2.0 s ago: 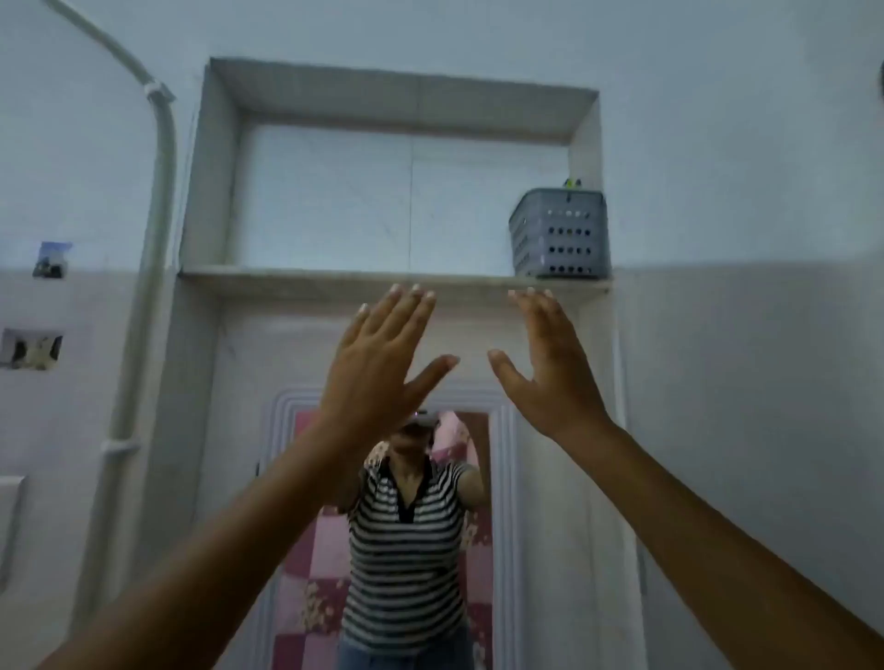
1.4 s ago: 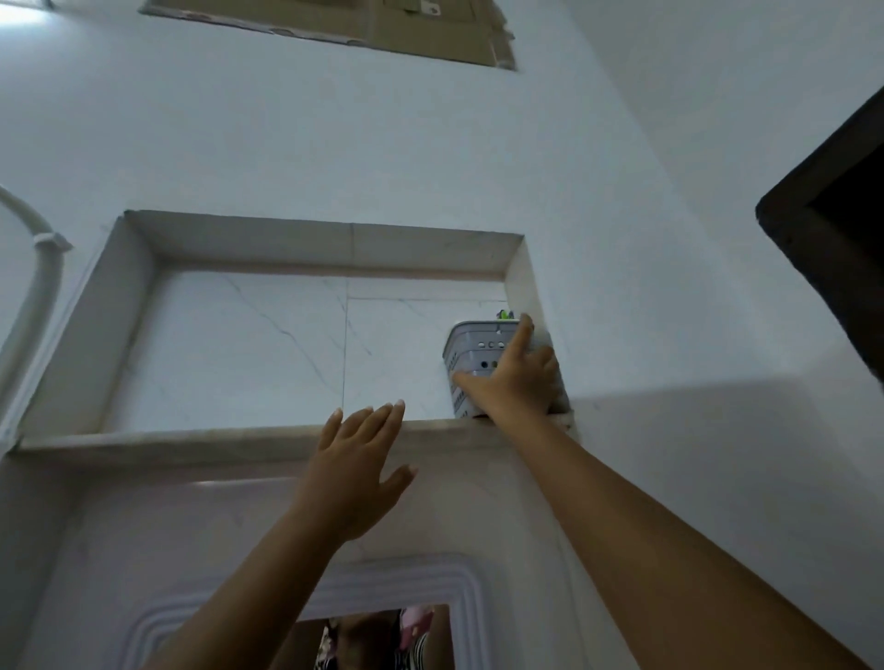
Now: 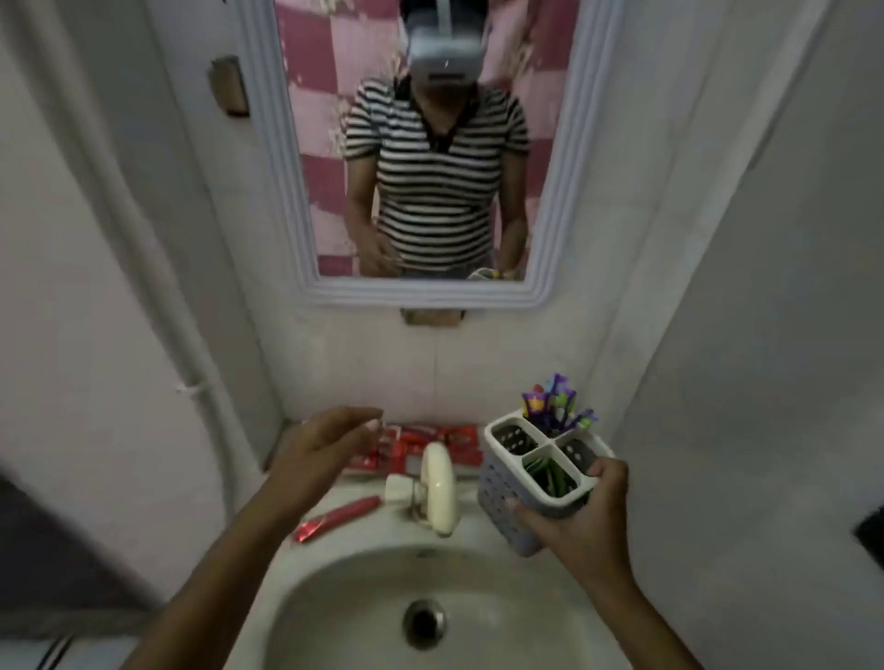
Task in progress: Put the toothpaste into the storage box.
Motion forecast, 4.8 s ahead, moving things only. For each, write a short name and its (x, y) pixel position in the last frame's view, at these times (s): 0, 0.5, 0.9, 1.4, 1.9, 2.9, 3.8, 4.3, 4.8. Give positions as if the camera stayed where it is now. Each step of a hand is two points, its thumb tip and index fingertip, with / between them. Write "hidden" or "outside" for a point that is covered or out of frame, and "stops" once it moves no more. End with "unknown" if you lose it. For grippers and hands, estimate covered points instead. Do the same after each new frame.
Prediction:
gray perforated storage box: (539, 477) (520, 503) (519, 504) (510, 503) (523, 488) (507, 497) stops
red toothpaste tube with white cap: (388, 432) (388, 432) (367, 402) (346, 376) (514, 391) (512, 417) (513, 430) (517, 435) (523, 423)
large red Closeup toothpaste tube: (449, 434) (449, 434) (449, 434) (449, 434) (449, 434) (451, 432) (531, 374) (537, 490) (536, 490)
left hand: (376, 430)/(386, 422) (368, 488)/(363, 480) (316, 432)/(331, 424) (302, 429)/(302, 406) (491, 475)/(495, 438) (435, 438)/(433, 424) (529, 390)/(525, 386) (490, 385)/(484, 373) (447, 459)/(445, 447)
right hand: (510, 520)/(577, 478) (497, 562)/(559, 478) (492, 575)/(558, 479) (485, 567)/(556, 481) (482, 538)/(546, 465) (476, 556)/(555, 476) (478, 548)/(549, 467) (478, 549)/(554, 467) (477, 548)/(557, 469)

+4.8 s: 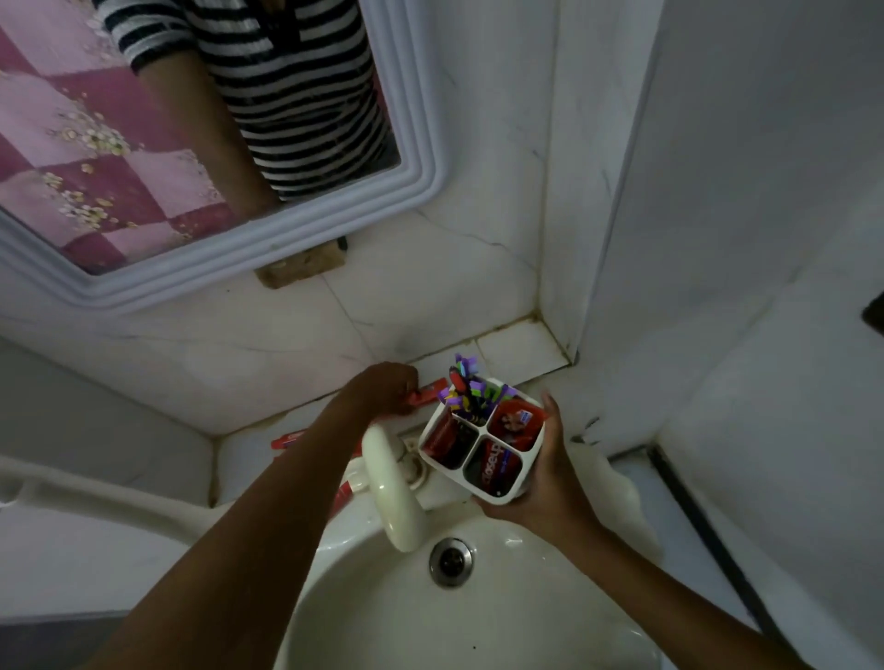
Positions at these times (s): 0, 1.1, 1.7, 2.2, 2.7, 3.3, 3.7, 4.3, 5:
long red toothpaste tube: (424, 395) (458, 444) (456, 443) (459, 438) hidden hidden hidden hidden hidden
small red toothpaste tube: (289, 441) hidden (335, 410) (418, 368) (457, 429) stops
small red toothpaste tube: (320, 456) (320, 456) (320, 456) (320, 456) (320, 456) (343, 439) (404, 331) (526, 427) (525, 431)
slim red toothpaste tube: (341, 496) (341, 496) (341, 496) (341, 496) (341, 496) (341, 496) (341, 496) (341, 496) (321, 362)
left hand: (411, 409)/(405, 395) (396, 391)/(393, 362) (326, 424)/(322, 408) (437, 379)/(424, 355) (459, 413)/(449, 378) (335, 446)/(326, 441) (435, 334)/(409, 306) (358, 378)/(352, 365) (335, 373)/(327, 346)
right hand: (469, 508)/(531, 389) (473, 510)/(518, 392) (472, 512)/(523, 392) (475, 503)/(525, 389) (471, 507)/(520, 403) (472, 509)/(519, 395) (470, 505)/(513, 395) (472, 508)/(522, 392) (471, 510)/(510, 401)

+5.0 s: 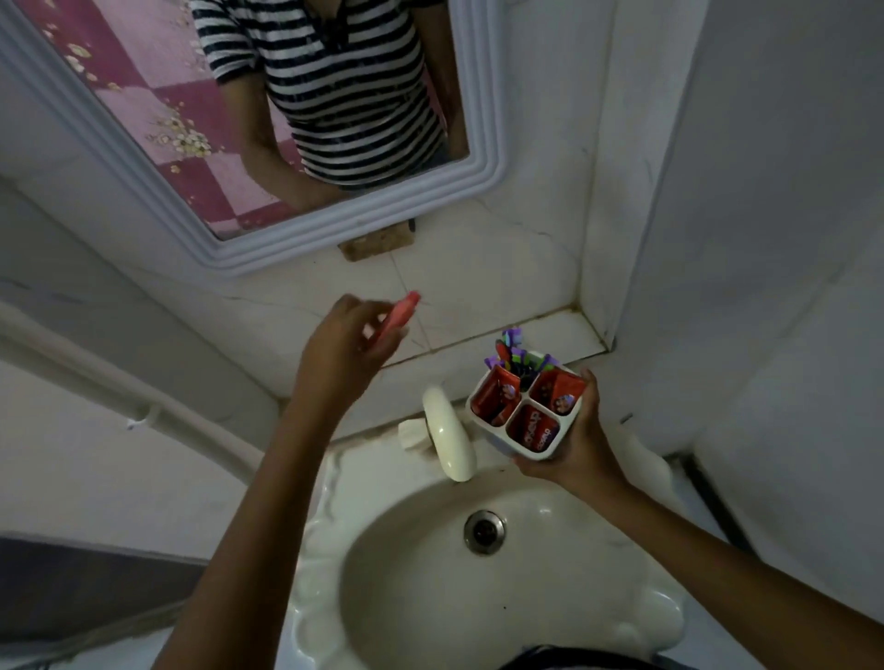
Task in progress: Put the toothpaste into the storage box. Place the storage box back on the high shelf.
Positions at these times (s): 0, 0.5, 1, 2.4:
gray perforated storage box: (526, 407) (540, 410) (540, 284) hidden
red toothpaste tube with white cap: (485, 395) (477, 328) (461, 179) hidden
large red Closeup toothpaste tube: (546, 388) (563, 322) (604, 172) hidden
small red toothpaste tube: (504, 388) (505, 320) (507, 164) hidden
slim red toothpaste tube: (394, 319) (447, 297) (604, 233) hidden
left hand: (405, 329)/(397, 309) (532, 396)/(534, 388) (444, 189)/(487, 195) unknown
right hand: (511, 468)/(552, 370) (512, 464)/(566, 368) (515, 337)/(625, 169) unknown

